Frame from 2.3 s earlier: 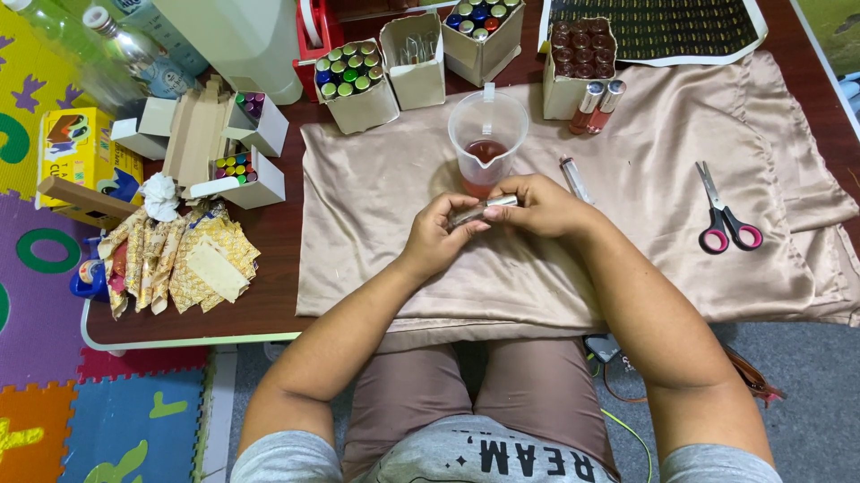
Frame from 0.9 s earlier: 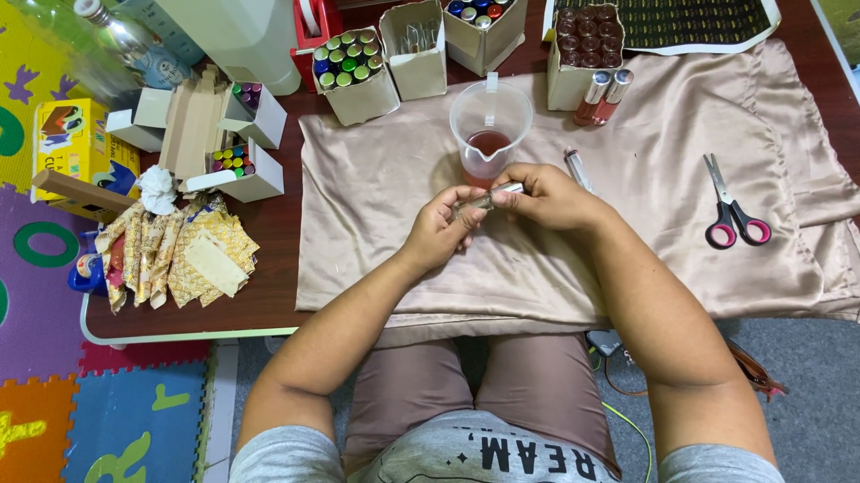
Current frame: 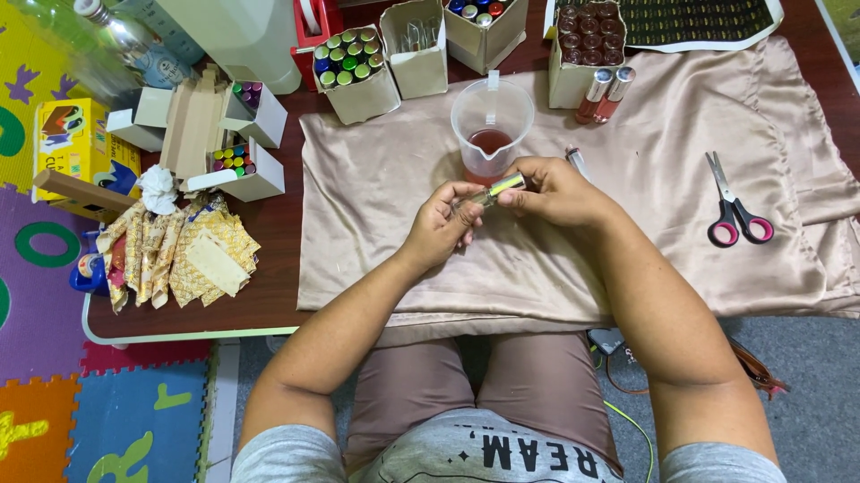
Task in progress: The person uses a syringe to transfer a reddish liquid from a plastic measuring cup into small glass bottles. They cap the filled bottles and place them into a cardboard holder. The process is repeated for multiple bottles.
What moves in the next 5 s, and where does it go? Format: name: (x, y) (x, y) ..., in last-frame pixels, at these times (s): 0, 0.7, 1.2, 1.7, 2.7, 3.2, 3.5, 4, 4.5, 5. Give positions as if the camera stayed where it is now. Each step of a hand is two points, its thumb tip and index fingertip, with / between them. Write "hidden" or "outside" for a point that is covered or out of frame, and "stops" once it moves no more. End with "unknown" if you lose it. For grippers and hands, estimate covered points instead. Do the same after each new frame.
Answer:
metallic spray cap with dip tube: (507, 184) (502, 187) (510, 194) (504, 196) (512, 193) (513, 193) (512, 194) (509, 198) (508, 203) (519, 191)
left hand: (479, 206)/(481, 189) (477, 203)/(479, 187) (474, 199)/(481, 209) (477, 196)/(477, 202) (485, 211)/(476, 203) (484, 212)/(475, 202) (485, 216)/(476, 205) (487, 222)/(477, 206) (489, 221)/(480, 207) (485, 204)/(483, 204)
right hand: (498, 201)/(496, 192) (517, 203)/(512, 190) (488, 204)/(492, 200) (504, 202)/(504, 189) (515, 153)/(535, 162) (503, 196)/(505, 182) (503, 209)/(500, 187) (496, 217)/(492, 196) (498, 218)/(493, 199) (502, 221)/(498, 193)

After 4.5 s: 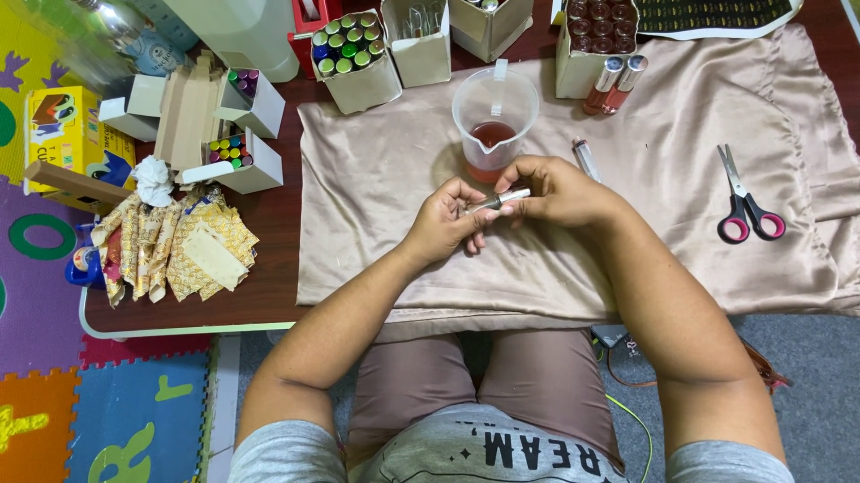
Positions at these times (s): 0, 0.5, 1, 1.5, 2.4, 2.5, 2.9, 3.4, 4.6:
small clear glass bottle: (477, 208) (488, 205) (485, 196) (484, 185) (471, 175) (472, 175) (477, 178) (481, 180) (491, 177)
metallic spray cap with dip tube: (513, 196) (526, 184) (560, 171) (594, 140) (555, 185) stops
plastic syringe: (587, 161) (587, 161) (587, 161) (587, 161) (583, 157) (587, 139) (591, 128) (612, 96) (515, 119)
left hand: (493, 214)/(484, 200) (489, 197)/(487, 196) (481, 190)/(485, 189) (477, 184)/(487, 174) (477, 182)/(472, 168) (481, 188)/(471, 171) (487, 193)/(478, 174) (488, 195)/(479, 177) (497, 193)/(490, 176)
right hand: (502, 212)/(498, 191) (507, 214)/(503, 185) (535, 190)/(528, 176) (570, 151)/(573, 130) (589, 175)/(605, 163) (597, 163)/(607, 154) (589, 133)/(595, 105) (627, 83)/(632, 78) (506, 121)/(518, 107)

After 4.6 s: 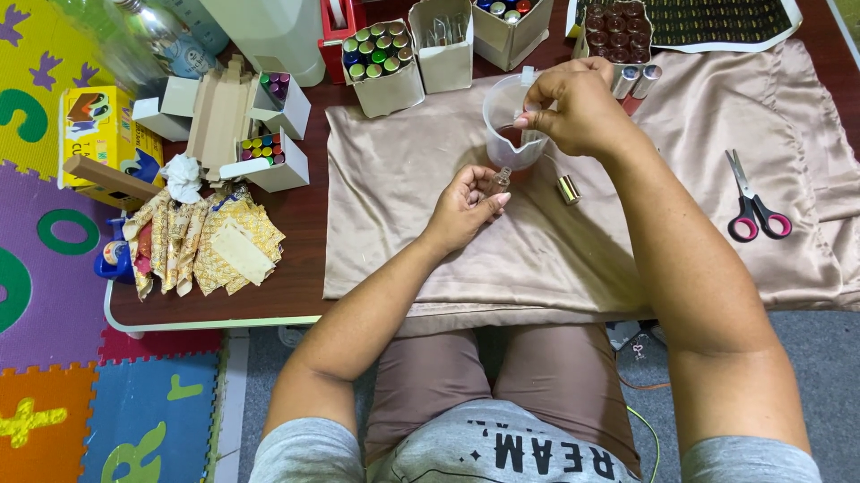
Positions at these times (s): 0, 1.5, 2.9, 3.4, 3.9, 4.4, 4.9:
small clear glass bottle: (499, 181) (496, 199) (503, 204) stops
plastic syringe: (535, 118) (609, 128) (547, 167) (546, 166) (545, 167) (544, 169) (533, 171)
left hand: (505, 196)/(498, 180) (509, 210)/(503, 185) (513, 221)/(509, 193) stops
right hand: (514, 127)/(526, 114) (621, 101)/(644, 85) (540, 144)/(556, 127) (537, 146)/(553, 131) (536, 148)/(549, 135) (534, 148)/(545, 140) (551, 152)/(537, 136)

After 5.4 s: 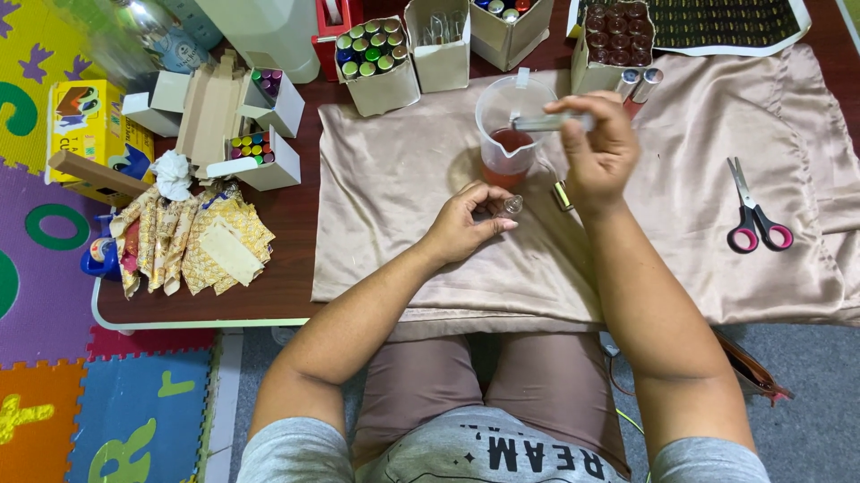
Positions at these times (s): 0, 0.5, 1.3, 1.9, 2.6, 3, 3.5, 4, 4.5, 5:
plastic syringe: (550, 122) (540, 127) (548, 136) (554, 124) (579, 145) (554, 169) (543, 174) (541, 177) stops
right hand: (566, 120)/(567, 106) (527, 126)/(528, 118) (529, 132)/(534, 131) (576, 116)/(573, 107) (584, 122)/(616, 103) (553, 141)/(570, 125) (536, 152)/(548, 141) (528, 156)/(538, 148) (529, 156)/(536, 150) (523, 159)/(531, 150)

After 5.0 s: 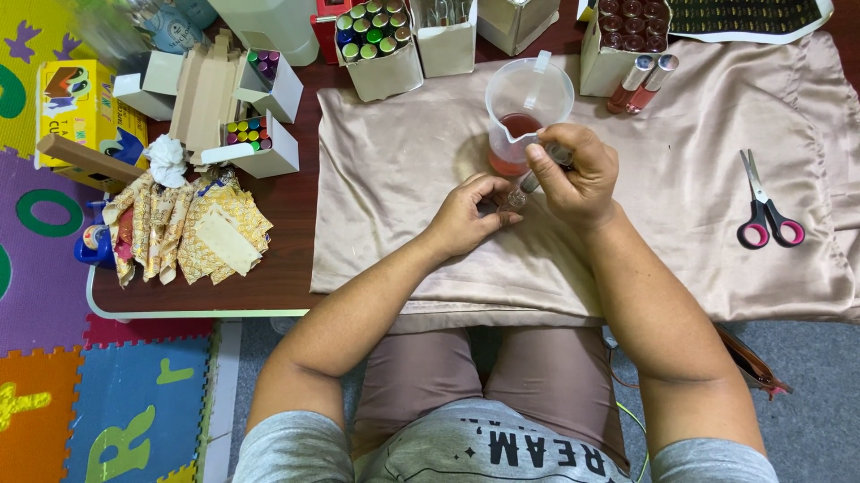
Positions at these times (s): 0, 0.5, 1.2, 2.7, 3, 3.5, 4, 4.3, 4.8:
plastic syringe: (546, 168) (574, 102) (556, 126) (540, 134) (568, 108) (559, 119) (566, 119) (576, 119) (553, 150)
right hand: (533, 146)/(541, 137) (609, 114)/(621, 77) (548, 124)/(549, 111) (538, 124)/(544, 112) (585, 128)/(588, 89) (560, 122)/(569, 100) (637, 106)/(619, 88) (648, 86)/(618, 75) (547, 134)/(570, 101)

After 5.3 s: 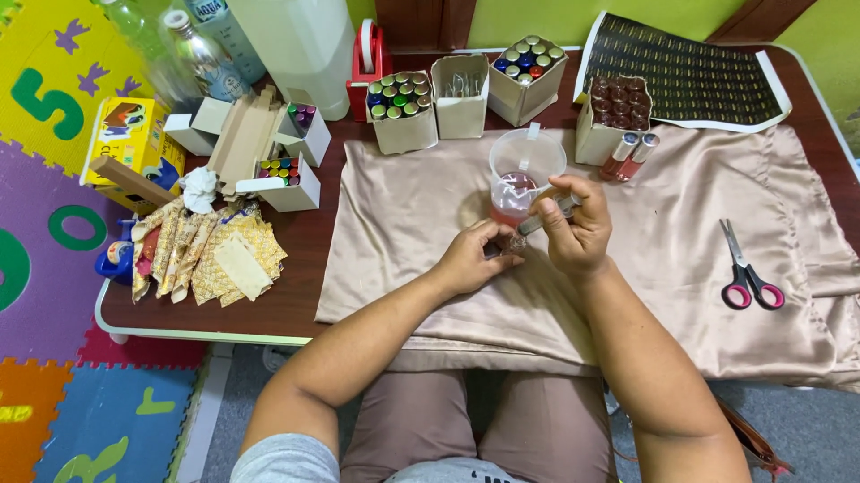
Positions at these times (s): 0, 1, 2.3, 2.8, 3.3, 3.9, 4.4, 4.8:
plastic syringe: (546, 215) (545, 221) (571, 166) (553, 176) (549, 206) (550, 206) (540, 189) (570, 165)
clear plastic measuring cup: (521, 174) (521, 174) (521, 174) (521, 174) (532, 194) (530, 196) (530, 187) (518, 180)
right hand: (546, 198)/(555, 177) (538, 202)/(542, 187) (586, 173)/(601, 141) (537, 178)/(538, 169) (545, 211)/(545, 198) (542, 208)/(548, 201) (543, 184)/(547, 174) (595, 175)/(594, 158)

